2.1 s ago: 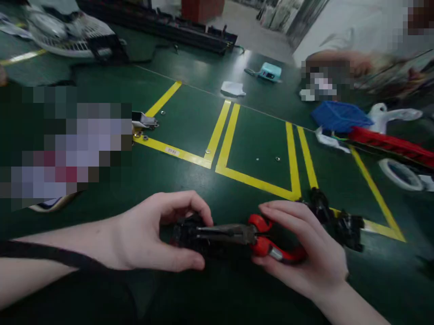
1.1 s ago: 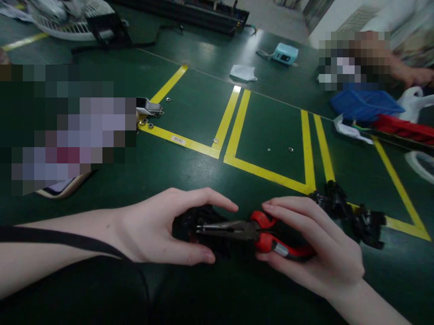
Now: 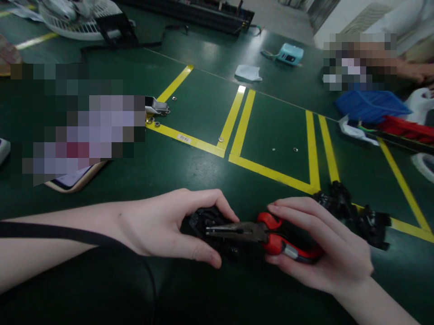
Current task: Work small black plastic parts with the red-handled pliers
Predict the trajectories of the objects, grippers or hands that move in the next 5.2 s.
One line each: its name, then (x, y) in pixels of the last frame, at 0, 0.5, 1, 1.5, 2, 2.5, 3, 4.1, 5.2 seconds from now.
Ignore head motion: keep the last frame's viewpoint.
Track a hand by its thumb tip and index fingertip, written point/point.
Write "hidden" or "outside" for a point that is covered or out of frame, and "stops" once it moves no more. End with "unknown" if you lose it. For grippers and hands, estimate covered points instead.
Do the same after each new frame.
red-handled needle-nose pliers: (261, 233) (260, 234) (259, 232) (261, 234) (264, 232) (263, 234) (263, 235) (264, 232) (316, 270)
small black plastic assembly: (212, 229) (211, 229) (210, 228) (212, 230) (212, 228) (211, 227) (211, 227) (212, 227) (260, 221)
left hand: (220, 268)/(237, 227) (222, 265)/(235, 225) (222, 263)/(235, 223) (223, 267)/(236, 224) (222, 265)/(236, 223) (221, 262)/(236, 222) (224, 258)/(235, 221) (223, 261)/(237, 222) (268, 233)/(267, 212)
right hand: (265, 243)/(269, 212) (263, 241)/(267, 213) (262, 241)/(265, 211) (263, 240)/(268, 210) (270, 239)/(272, 209) (268, 244)/(273, 213) (265, 243)/(273, 212) (267, 239)/(275, 209) (304, 238)/(302, 235)

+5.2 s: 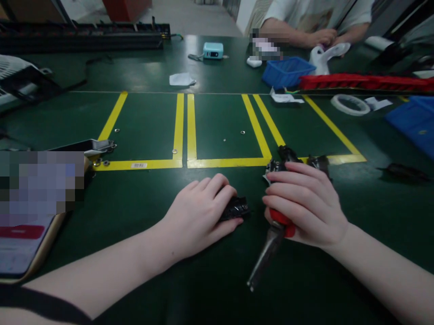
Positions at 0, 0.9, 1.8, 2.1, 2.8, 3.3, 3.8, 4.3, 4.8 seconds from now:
red-handled needle-nose pliers: (277, 230) (321, 232) (295, 239) (293, 242) (290, 245) (291, 245) (291, 250) (293, 244) (293, 233)
small black plastic assembly: (231, 209) (234, 216) (235, 238) (233, 251) (233, 256) (233, 257) (235, 266) (237, 256) (236, 251)
left hand: (239, 216)/(235, 198) (238, 241)/(254, 187) (243, 271)/(250, 208) (242, 283)/(251, 221) (241, 280)/(258, 220) (253, 291)/(252, 222) (254, 302)/(253, 229) (247, 276)/(260, 220) (244, 268)/(267, 217)
right hand: (264, 207)/(259, 206) (299, 216)/(302, 211) (280, 248)/(280, 211) (278, 244)/(275, 215) (278, 243)/(280, 231) (280, 244)/(279, 227) (275, 250)/(277, 226) (274, 246)/(277, 223) (280, 236)/(280, 213)

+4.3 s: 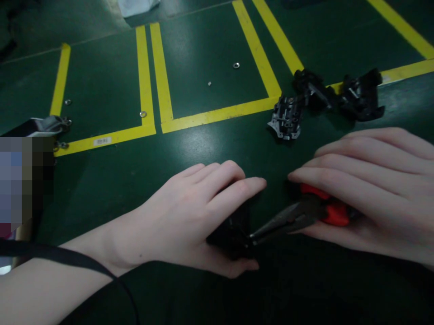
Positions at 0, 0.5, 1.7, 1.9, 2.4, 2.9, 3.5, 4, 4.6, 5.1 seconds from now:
red-handled needle-nose pliers: (313, 209) (314, 194) (301, 197) (299, 199) (301, 198) (304, 196) (301, 199) (299, 199) (303, 199) (303, 199)
small black plastic assembly: (234, 231) (232, 225) (236, 205) (237, 208) (237, 208) (238, 208) (239, 208) (240, 210) (245, 212) (245, 212)
left hand: (248, 252)/(264, 184) (245, 243)/(274, 179) (246, 221)/(245, 188) (249, 226)/(247, 190) (247, 224)/(249, 193) stops
right hand: (286, 214)/(290, 184) (294, 200)/(294, 170) (288, 211)/(284, 172) (286, 212)/(282, 176) (286, 206)/(282, 175) (286, 204)/(284, 174) (286, 207)/(282, 179) (283, 205)/(277, 177) (287, 204)/(281, 174) (288, 202)/(279, 173)

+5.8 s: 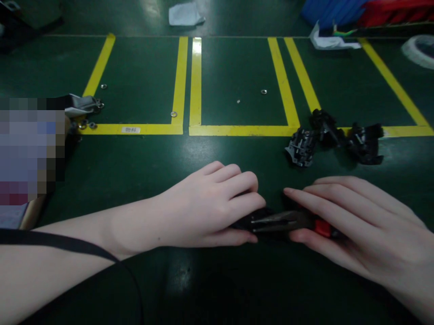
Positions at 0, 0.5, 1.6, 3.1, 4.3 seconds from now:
red-handled needle-nose pliers: (307, 220) (301, 223) (298, 222) (302, 216) (303, 197)
left hand: (255, 230)/(259, 203) (256, 236)/(258, 205) (256, 236)/(255, 205) (258, 238)/(253, 208) (256, 244)/(242, 209)
right hand: (295, 223)/(284, 192) (303, 227)/(292, 201) (300, 212)/(289, 198) (312, 205)/(295, 193) (305, 210)/(300, 179)

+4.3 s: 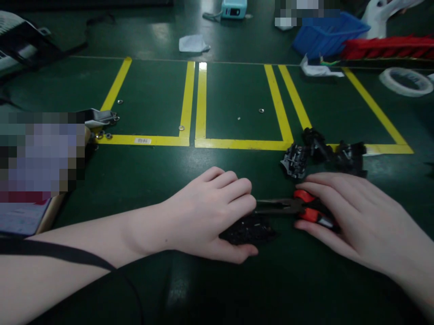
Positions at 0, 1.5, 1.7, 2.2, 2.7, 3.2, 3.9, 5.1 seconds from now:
red-handled needle-nose pliers: (297, 207) (294, 223) (297, 222) (297, 219) (297, 219) (295, 220) (298, 222) (294, 224)
small black plastic assembly: (248, 230) (248, 221) (249, 219) (249, 217) (249, 218) (248, 218) (250, 220) (249, 222)
left hand: (255, 249)/(242, 216) (251, 230)/(246, 207) (252, 230)/(248, 206) (252, 228)/(251, 203) (253, 231)/(250, 206) (252, 229)/(251, 204) (253, 231)/(252, 207) (253, 235)/(248, 209)
right hand: (299, 218)/(294, 190) (289, 230)/(291, 205) (292, 228)/(295, 206) (294, 222)/(295, 203) (293, 221)/(295, 202) (291, 224)/(293, 203) (295, 226)/(297, 208) (294, 228)/(293, 209)

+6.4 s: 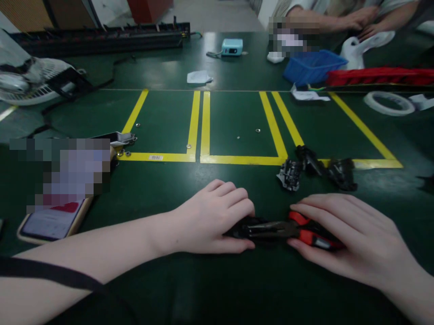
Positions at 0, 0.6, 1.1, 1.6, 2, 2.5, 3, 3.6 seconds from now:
red-handled needle-nose pliers: (294, 229) (296, 236) (301, 235) (303, 240) (298, 232) stops
small black plastic assembly: (250, 229) (253, 233) (251, 234) (246, 231) (242, 221) stops
left hand: (254, 244)/(248, 219) (249, 244)/(264, 219) (264, 284)/(239, 222) (254, 260)/(272, 209) (251, 245)/(258, 198) (253, 244)/(259, 198) (256, 245)/(256, 196) (260, 249)/(255, 196)
right hand: (294, 232)/(292, 210) (297, 240)/(299, 211) (301, 240)/(305, 211) (299, 245)/(305, 215) (295, 236)/(301, 212) (294, 235)/(299, 217) (296, 237)/(301, 214) (293, 234)/(299, 212)

